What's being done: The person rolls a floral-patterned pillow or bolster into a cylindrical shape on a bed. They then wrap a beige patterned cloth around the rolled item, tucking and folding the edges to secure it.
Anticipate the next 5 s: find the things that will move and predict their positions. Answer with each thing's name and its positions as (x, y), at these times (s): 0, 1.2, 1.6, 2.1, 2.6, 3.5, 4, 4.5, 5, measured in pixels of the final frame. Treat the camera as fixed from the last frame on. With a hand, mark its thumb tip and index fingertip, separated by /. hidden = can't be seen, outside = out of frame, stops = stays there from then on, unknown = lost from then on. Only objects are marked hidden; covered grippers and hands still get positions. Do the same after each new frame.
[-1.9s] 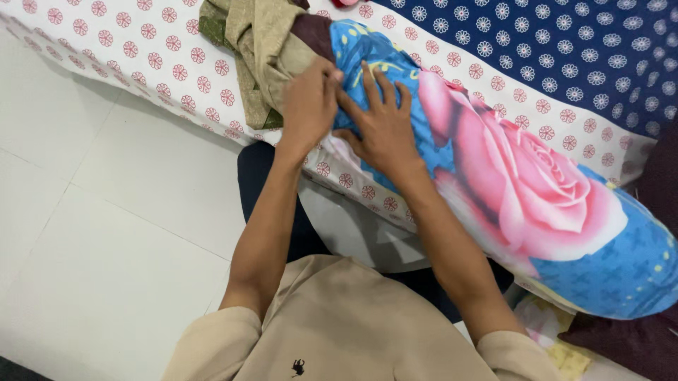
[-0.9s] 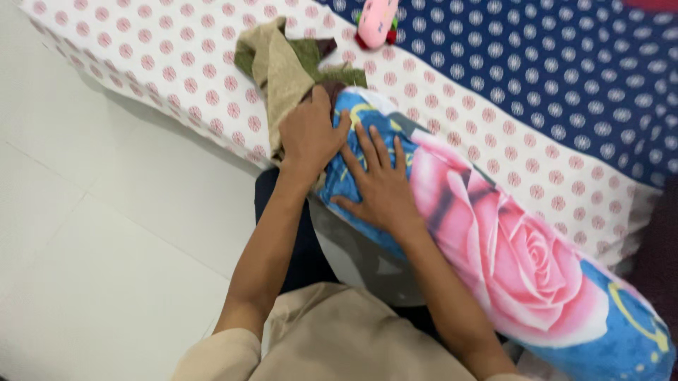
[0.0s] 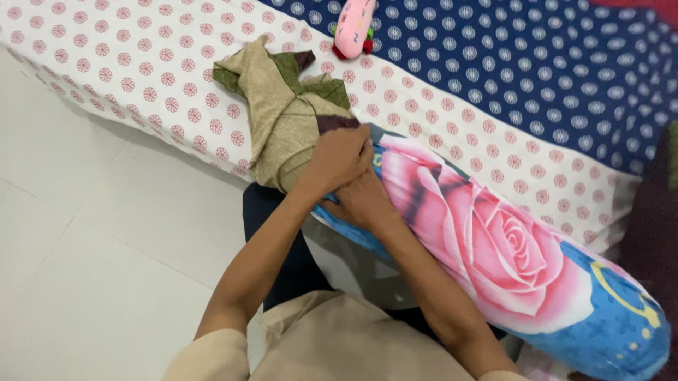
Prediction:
floral bolster pillow: (487, 235) (472, 249) (481, 255) (471, 254) (450, 252) (511, 204) (502, 201) (512, 208) (526, 221)
beige and green patterned cloth cover: (284, 116) (315, 89) (310, 89) (317, 105) (325, 101) (300, 121) (296, 115) (311, 125) (309, 125)
left hand: (373, 142)/(364, 137) (352, 138)/(334, 151) (360, 113)/(354, 99) (371, 156)/(370, 154) (383, 147)/(372, 153) (364, 170)/(348, 169) (357, 145)/(336, 143) (396, 159)/(386, 157) (388, 162)/(364, 166)
right hand: (319, 204)/(319, 161) (364, 202)/(361, 182) (369, 171)/(382, 122) (360, 181)/(365, 159) (412, 179)/(433, 162) (396, 216)/(427, 172) (372, 202)/(372, 157) (385, 205)/(386, 196) (412, 168)/(422, 148)

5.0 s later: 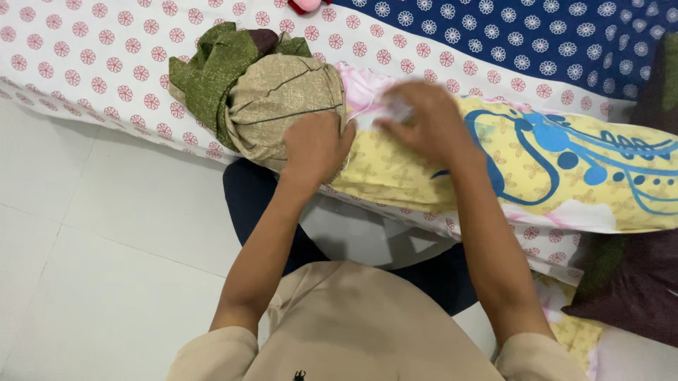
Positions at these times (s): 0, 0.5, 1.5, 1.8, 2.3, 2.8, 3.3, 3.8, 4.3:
floral bolster pillow: (503, 159) (501, 138) (470, 132) (475, 136) (486, 149) (494, 151) (481, 158) (480, 166) (483, 178)
beige and green patterned cloth cover: (267, 97) (262, 84) (244, 84) (252, 82) (263, 96) (262, 93) (266, 82) (263, 85) (273, 99)
left hand: (357, 123)/(334, 133) (343, 133)/(334, 146) (312, 106)/(292, 101) (326, 99)/(315, 96) (353, 127)/(338, 134) (348, 118)/(338, 133) (333, 148)/(319, 162) (334, 93)/(325, 94) (373, 133)/(363, 139)
right hand: (381, 125)/(388, 102) (400, 97)/(413, 90) (350, 163)/(340, 109) (349, 159)/(339, 120) (361, 169)/(357, 140) (397, 89)/(397, 81) (365, 169)/(378, 140) (354, 168)/(358, 122) (363, 169)/(359, 147)

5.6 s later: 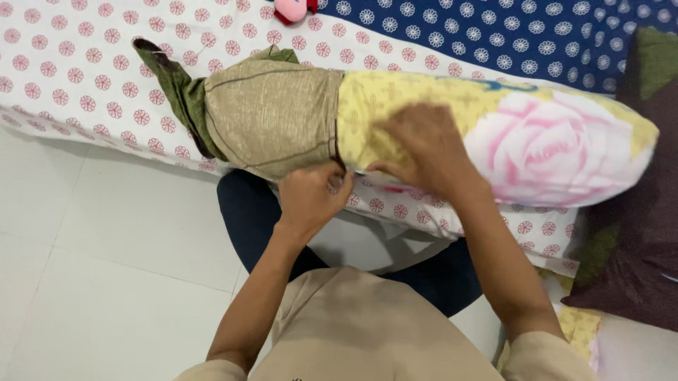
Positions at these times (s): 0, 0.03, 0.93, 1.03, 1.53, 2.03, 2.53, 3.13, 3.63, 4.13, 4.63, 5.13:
floral bolster pillow: (482, 138) (482, 136) (493, 137) (497, 137) (511, 143) (497, 157) (496, 166) (511, 174) (516, 151) (491, 133) (497, 142) (492, 155)
beige and green patterned cloth cover: (260, 114) (259, 111) (273, 114) (279, 115) (271, 106) (262, 104) (268, 101) (275, 108) (271, 93) (266, 98) (269, 94) (274, 97)
left hand: (351, 174)/(342, 174) (349, 168)/(340, 169) (374, 124)/(366, 135) (375, 130)/(365, 143) (359, 146)/(354, 155) (344, 153)/(329, 165) (355, 111)/(346, 106) (376, 141)/(354, 152) (360, 134)/(353, 146) (355, 177)/(342, 179) (352, 90)/(337, 86) (375, 116)/(378, 114)
right hand: (374, 173)/(375, 125) (375, 165)/(374, 110) (370, 162)/(377, 127) (385, 147)/(395, 93) (421, 105)/(430, 100) (386, 159)/(395, 117) (370, 169)/(372, 139) (394, 139)/(397, 111) (424, 97)/(432, 97) (395, 179)/(403, 169) (390, 181)/(381, 110) (377, 171)/(371, 143)

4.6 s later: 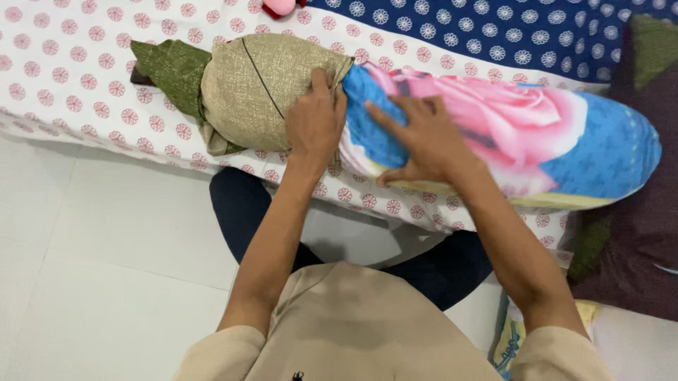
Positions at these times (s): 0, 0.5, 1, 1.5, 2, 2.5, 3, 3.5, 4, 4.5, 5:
floral bolster pillow: (487, 135) (483, 149) (487, 147) (488, 158) (489, 181) (495, 184) (499, 195) (481, 196) (485, 202) (489, 162) (490, 158)
beige and green patterned cloth cover: (256, 93) (261, 96) (267, 88) (264, 91) (268, 95) (287, 75) (286, 82) (267, 90) (286, 78) (271, 106) (261, 97)
left hand: (340, 87)/(326, 83) (365, 113)/(367, 111) (352, 147)/(340, 152) (360, 100)/(339, 87) (380, 101)/(385, 95) (397, 132)/(386, 124) (363, 89)/(357, 87) (359, 100)/(352, 96) (380, 88)/(389, 102) (380, 149)/(366, 150) (359, 115)/(344, 70)
right hand: (382, 178)/(370, 106) (369, 168)/(362, 140) (371, 182)/(358, 156) (372, 173)/(375, 96) (372, 169)/(367, 150) (384, 172)/(378, 152) (380, 154)/(403, 84) (374, 203)/(399, 132) (400, 167)/(383, 151) (377, 185)/(375, 174) (378, 147)/(393, 77)

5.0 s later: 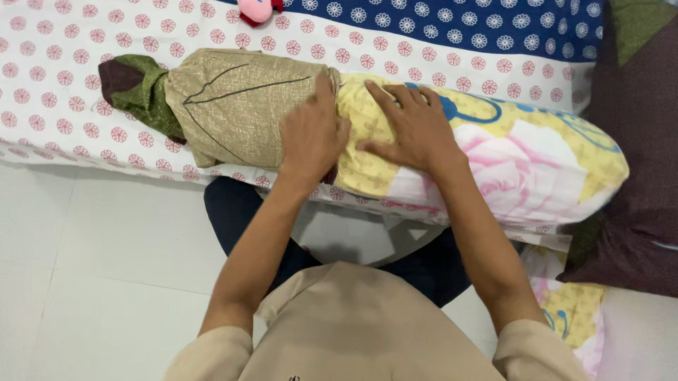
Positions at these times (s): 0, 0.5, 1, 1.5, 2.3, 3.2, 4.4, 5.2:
floral bolster pillow: (471, 153) (457, 166) (466, 162) (504, 103) (474, 130) (485, 148) (484, 138) (493, 127)
beige and green patterned cloth cover: (238, 109) (226, 124) (232, 115) (254, 63) (248, 89) (261, 108) (252, 118) (263, 90)
left hand: (339, 120)/(320, 76) (336, 98)/(326, 88) (342, 92)/(343, 80) (356, 101)/(353, 101) (341, 96)/(332, 73) (375, 138)/(368, 125) (363, 136)/(359, 142) (371, 111)/(349, 91)
right hand: (360, 150)/(369, 79) (351, 187)/(337, 136) (360, 178)/(348, 132) (378, 133)/(367, 119) (363, 153)/(360, 92) (370, 180)/(374, 146) (395, 174)/(382, 149) (379, 178)/(382, 98)

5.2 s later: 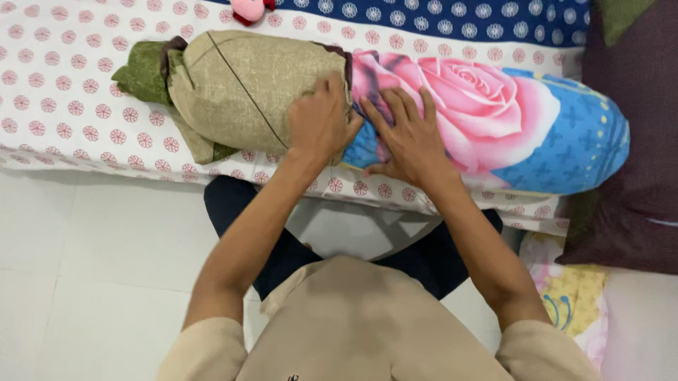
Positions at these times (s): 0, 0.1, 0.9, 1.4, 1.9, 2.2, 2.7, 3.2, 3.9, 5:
floral bolster pillow: (475, 122) (474, 124) (486, 135) (455, 130) (438, 136) (441, 136) (440, 134) (421, 136) (421, 137) (430, 148)
beige and green patterned cloth cover: (246, 93) (247, 91) (270, 96) (241, 104) (256, 106) (254, 97) (248, 115) (250, 128) (237, 128) (245, 119)
left hand: (355, 110)/(332, 91) (356, 103)/(340, 88) (390, 130)/(377, 131) (260, 86)/(258, 82) (185, 76)/(182, 100) (144, 54)/(130, 36) (132, 108)/(126, 97) (145, 114)/(139, 101) (203, 134)/(196, 95) (123, 106)/(124, 112)
right hand: (365, 177)/(364, 97) (371, 173)/(366, 100) (390, 156)/(387, 132) (295, 141)/(297, 90) (267, 140)/(263, 118) (287, 123)/(286, 122) (294, 137)/(294, 137) (254, 148)/(261, 136) (261, 139)/(269, 132) (251, 134)/(259, 131)

